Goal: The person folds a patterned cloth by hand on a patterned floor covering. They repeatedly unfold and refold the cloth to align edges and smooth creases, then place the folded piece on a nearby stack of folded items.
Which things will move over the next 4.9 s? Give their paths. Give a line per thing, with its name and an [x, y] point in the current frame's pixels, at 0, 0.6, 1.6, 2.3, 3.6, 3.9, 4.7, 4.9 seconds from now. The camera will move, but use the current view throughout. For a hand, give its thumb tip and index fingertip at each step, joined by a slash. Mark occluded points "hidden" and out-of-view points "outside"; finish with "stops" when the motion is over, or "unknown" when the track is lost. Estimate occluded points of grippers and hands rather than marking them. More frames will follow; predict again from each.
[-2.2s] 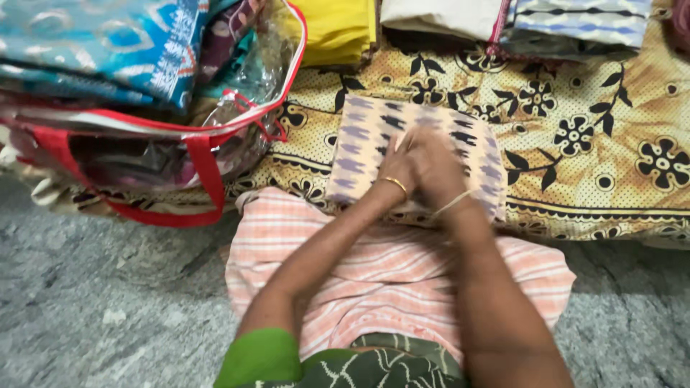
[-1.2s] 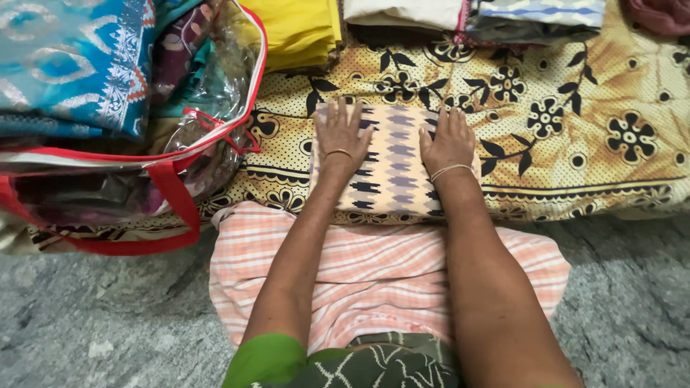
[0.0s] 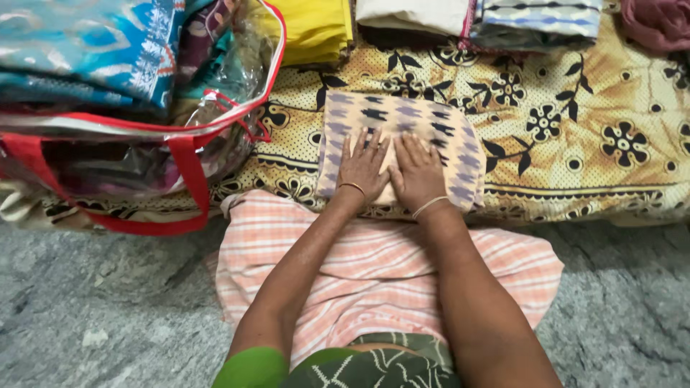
peach cloth with black and purple pattern: [401, 151] [401, 151] [401, 151] [415, 157] [409, 160] stops
left hand: [390, 169]/[387, 137] [393, 114]/[385, 92] [353, 188]/[341, 151] [341, 138]/[350, 134] [410, 154]/[407, 128] [409, 153]/[408, 127] [402, 152]/[404, 125] [403, 151]/[403, 125]
right hand: [392, 167]/[400, 139] [409, 116]/[421, 98] [435, 199]/[446, 172] [497, 177]/[495, 161] [423, 110]/[438, 94] [437, 94]/[453, 78] [401, 178]/[410, 151] [398, 186]/[406, 158]

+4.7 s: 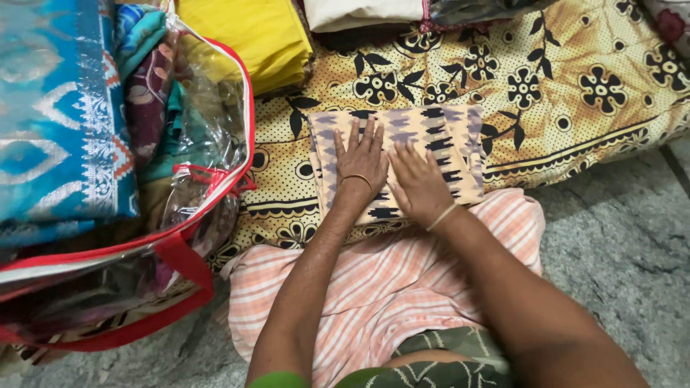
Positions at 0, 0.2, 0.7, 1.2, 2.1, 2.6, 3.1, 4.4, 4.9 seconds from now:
peach cloth with black and purple pattern: [397, 164] [397, 164] [397, 164] [397, 164] [397, 164] [455, 88] [382, 151] [391, 144] [387, 140]
left hand: [385, 155]/[380, 125] [386, 154]/[378, 125] [358, 138]/[341, 112] [349, 131]/[331, 107] [335, 124]/[323, 107] [309, 97]/[331, 98] [344, 127]/[315, 101] [338, 121]/[328, 104] [346, 145]/[338, 138]
right hand: [392, 184]/[393, 152] [392, 195]/[393, 162] [434, 124]/[448, 100] [442, 110]/[460, 83] [399, 202]/[369, 174] [494, 103]/[482, 75] [427, 128]/[439, 97] [350, 209]/[328, 182] [396, 181]/[383, 171]

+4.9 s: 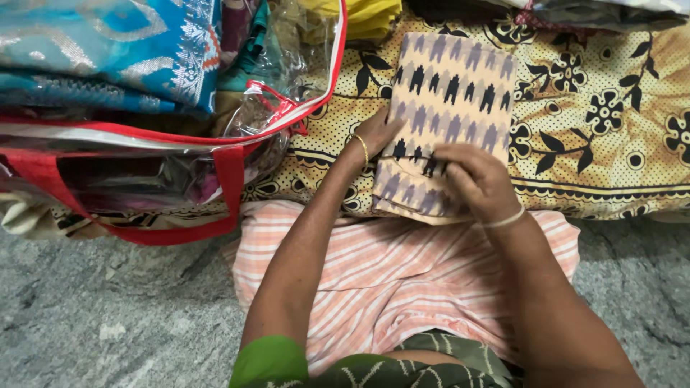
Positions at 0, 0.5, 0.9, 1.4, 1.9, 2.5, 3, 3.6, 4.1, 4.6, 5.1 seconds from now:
peach cloth with black and purple pattern: [444, 129] [443, 132] [441, 137] [441, 133] [443, 133] [482, 127] [481, 126] [462, 116] [455, 133] [463, 129] [463, 129]
left hand: [403, 123]/[394, 114] [412, 136]/[391, 120] [413, 131]/[389, 122] [410, 131]/[393, 117] [407, 125]/[383, 94] [450, 134]/[424, 96] [452, 136]/[454, 123] [434, 120]/[435, 121] [342, 115]/[327, 88] [439, 134]/[433, 101] [433, 63]/[416, 29]
right hand: [453, 169]/[440, 156] [409, 99]/[412, 66] [422, 58]/[431, 34] [432, 116]/[442, 84] [495, 139]/[517, 121] [528, 145]/[537, 113] [535, 127]/[526, 102] [484, 139]/[494, 127] [573, 157]/[578, 142] [476, 134]/[490, 103] [474, 98]/[499, 70]

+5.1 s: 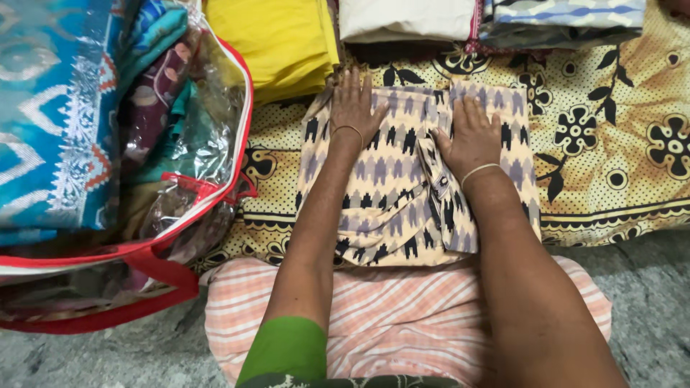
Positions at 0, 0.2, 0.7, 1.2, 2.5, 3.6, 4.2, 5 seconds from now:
left hand: [388, 101]/[369, 70] [379, 110]/[359, 79] [324, 160]/[299, 131] [394, 276]/[392, 242] [339, 145]/[322, 114] [342, 160]/[330, 136] [361, 162]/[351, 135] [364, 159]/[353, 132]
right hand: [436, 131]/[459, 99] [436, 129]/[458, 97] [433, 128]/[451, 99] [438, 140]/[446, 107] [438, 140]/[444, 108] [458, 218]/[454, 197] [442, 106]/[465, 76] [387, 159]/[395, 124]

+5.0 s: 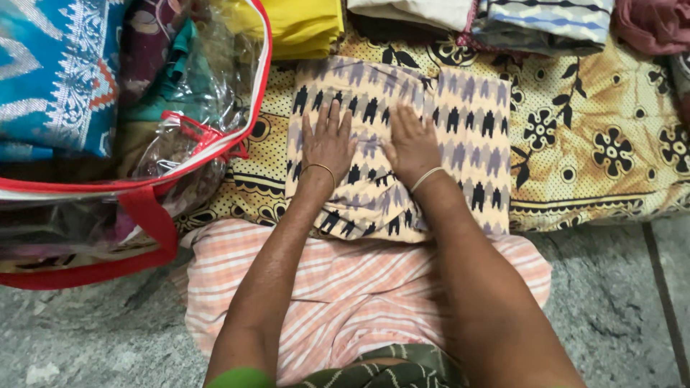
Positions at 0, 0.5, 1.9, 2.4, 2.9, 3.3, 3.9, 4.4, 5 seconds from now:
left hand: [356, 138]/[347, 110] [351, 134]/[349, 108] [343, 124]/[340, 93] [329, 118]/[327, 93] [332, 117]/[323, 99] [333, 123]/[323, 97] stops
right hand: [381, 139]/[390, 107] [344, 208]/[348, 172] [358, 106]/[371, 73] [294, 151]/[293, 134] [309, 262]/[299, 217] [413, 200]/[432, 161] [488, 179]/[488, 160] [405, 199]/[411, 165] [325, 186]/[330, 147]

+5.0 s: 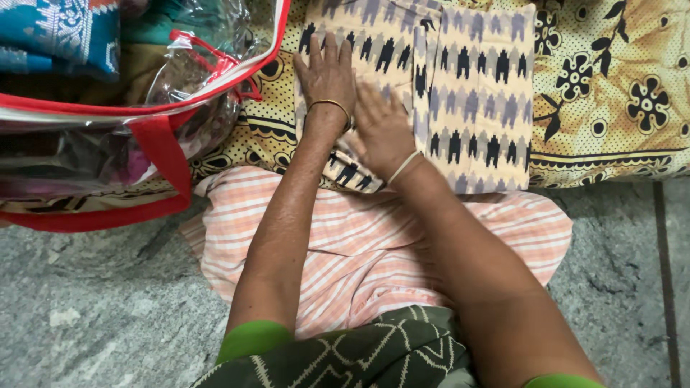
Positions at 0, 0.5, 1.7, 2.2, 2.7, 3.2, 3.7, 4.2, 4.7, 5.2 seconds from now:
peach cloth with black and purple pattern: [414, 97] [414, 97] [466, 105] [460, 103] [418, 101] stops
left hand: [351, 68]/[343, 37] [351, 69]/[341, 42] [381, 188]/[362, 172] [367, 133]/[362, 139] [378, 128]/[368, 126] [377, 122]/[365, 107] [419, 175]/[406, 128] [320, 113]/[284, 82] [412, 113]/[403, 77] [377, 47]/[359, 6]
right hand: [344, 135]/[351, 91] [333, 223]/[319, 190] [576, 112]/[585, 85] [576, 114]/[589, 82] [516, 112]/[527, 83] [449, 135]/[447, 99] [388, 143]/[404, 98] [387, 142]/[406, 100] [413, 144]/[426, 98] [411, 138]/[412, 102]

